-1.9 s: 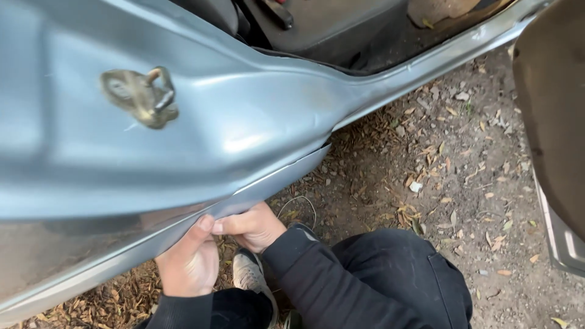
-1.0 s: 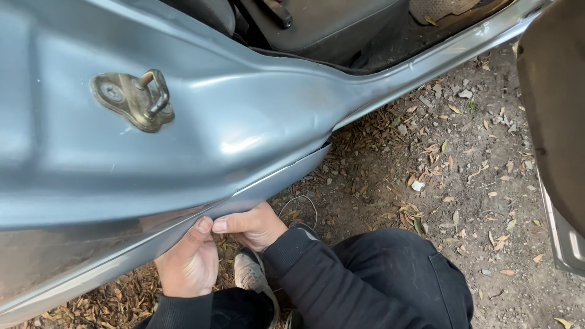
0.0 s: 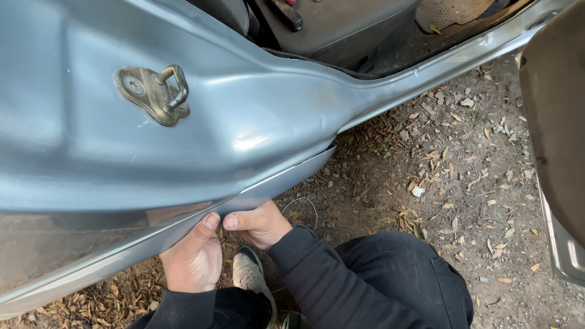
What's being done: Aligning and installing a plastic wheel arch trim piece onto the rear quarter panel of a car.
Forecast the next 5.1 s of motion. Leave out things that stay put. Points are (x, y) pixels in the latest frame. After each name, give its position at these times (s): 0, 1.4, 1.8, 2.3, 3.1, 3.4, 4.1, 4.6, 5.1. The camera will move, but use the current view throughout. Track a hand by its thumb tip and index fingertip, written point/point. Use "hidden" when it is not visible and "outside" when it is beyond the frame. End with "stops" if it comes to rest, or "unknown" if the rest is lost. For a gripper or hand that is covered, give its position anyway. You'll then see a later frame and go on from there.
silver-blue plastic wheel arch trim: (162, 240) (147, 245) (144, 245) (144, 244) (138, 248) (136, 247) (133, 254) (150, 254) (146, 259)
left hand: (213, 219)/(187, 193) (211, 215)/(195, 197) (206, 216)/(192, 198) (206, 215)/(193, 199) (200, 218)/(181, 199) (205, 215)/(196, 201) (206, 216)/(197, 202) (208, 228)/(174, 202) (210, 226)/(175, 201)
right hand: (228, 220)/(211, 189) (224, 224)/(208, 202) (219, 225)/(205, 200) (223, 227)/(203, 198) (223, 220)/(203, 199) (221, 221)/(201, 197) (221, 235)/(201, 207) (285, 226)/(296, 226) (269, 234)/(285, 230)

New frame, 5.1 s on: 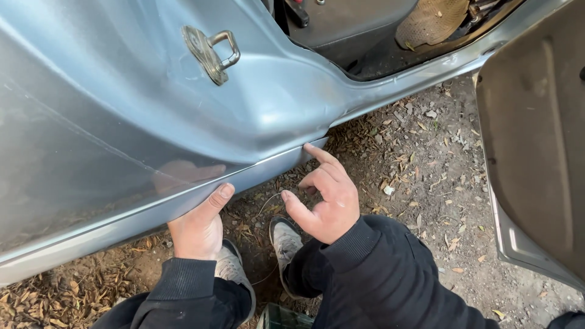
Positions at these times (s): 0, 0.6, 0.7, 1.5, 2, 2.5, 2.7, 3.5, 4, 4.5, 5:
right hand: (288, 194)/(304, 190) (287, 191)/(301, 188) (289, 188)/(304, 185) (289, 185)/(303, 181) (319, 144)/(329, 142) (302, 140)/(317, 140) (305, 139)/(319, 140) (315, 152)/(314, 127) (311, 156)/(310, 124) (309, 155)/(306, 125) (306, 157)/(301, 127)

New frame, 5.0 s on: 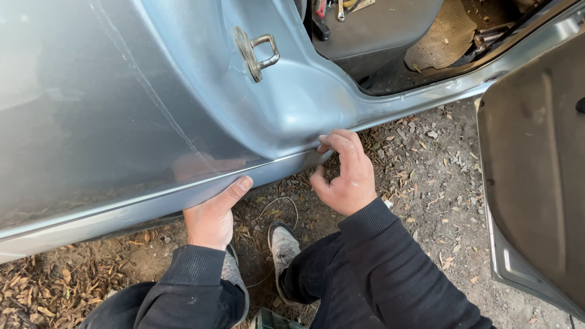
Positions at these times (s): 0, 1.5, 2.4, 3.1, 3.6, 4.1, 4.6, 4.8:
right hand: (324, 166)/(326, 137) (326, 170)/(322, 140) (327, 165)/(328, 141) (328, 166)/(328, 143) (325, 168)/(322, 144) (321, 169)/(316, 141) (335, 165)/(339, 142) (333, 168)/(335, 143)

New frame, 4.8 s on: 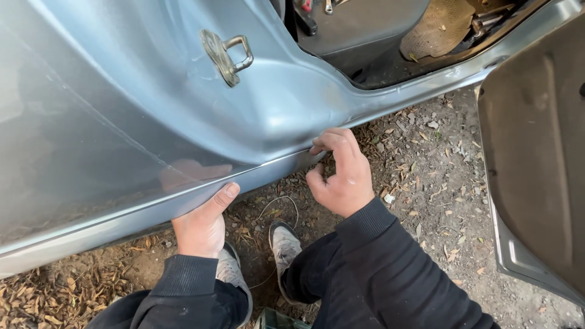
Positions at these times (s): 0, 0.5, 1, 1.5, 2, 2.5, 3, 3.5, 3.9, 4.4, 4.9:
right hand: (323, 166)/(321, 141) (321, 166)/(317, 140) (318, 166)/(313, 139) (322, 164)/(320, 141) (319, 159)/(325, 138) stops

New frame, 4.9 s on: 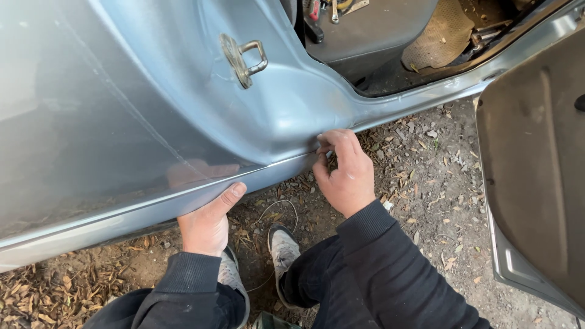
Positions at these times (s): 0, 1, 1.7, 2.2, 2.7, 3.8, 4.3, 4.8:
silver-blue plastic wheel arch trim: (176, 206) (206, 197) (199, 199) (191, 202) (187, 204) (194, 206) (204, 200) (188, 197)
left hand: (239, 188)/(207, 163) (246, 191)/(225, 161) (244, 189)/(223, 165) (241, 191)/(225, 171) (239, 194)/(222, 177) (239, 197)/(227, 179) (250, 190)/(222, 161) (228, 191)/(212, 178)
right hand: (323, 156)/(324, 138) (335, 184)/(339, 173) (344, 165)/(343, 156) (336, 162)/(334, 154) (332, 163)/(329, 155) (349, 165)/(349, 154) (319, 210)/(324, 172) (298, 244)/(291, 223)

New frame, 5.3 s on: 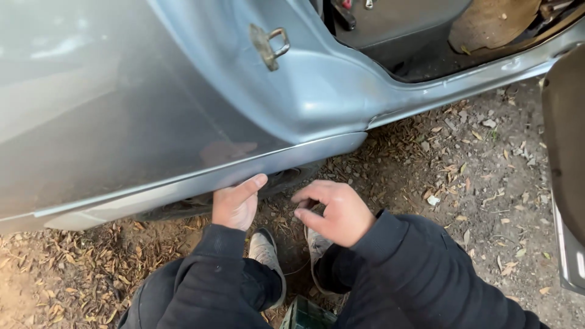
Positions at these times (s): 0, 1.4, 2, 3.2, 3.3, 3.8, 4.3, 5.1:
silver-blue plastic wheel arch trim: (207, 183) (192, 172) (179, 196) (244, 190) (250, 186) (255, 185) stops
left hand: (260, 179)/(243, 148) (244, 180)/(237, 154) (231, 195)/(222, 173) (349, 175)/(344, 164) (353, 176)/(349, 166) (352, 170)/(349, 161) (355, 169)/(350, 162) (354, 169)/(349, 166)
right hand: (297, 216)/(294, 203) (412, 205)/(416, 192) (338, 27)/(347, 20) (388, 130)/(395, 127) (368, 159)/(383, 145) (359, 157)/(381, 136) stops

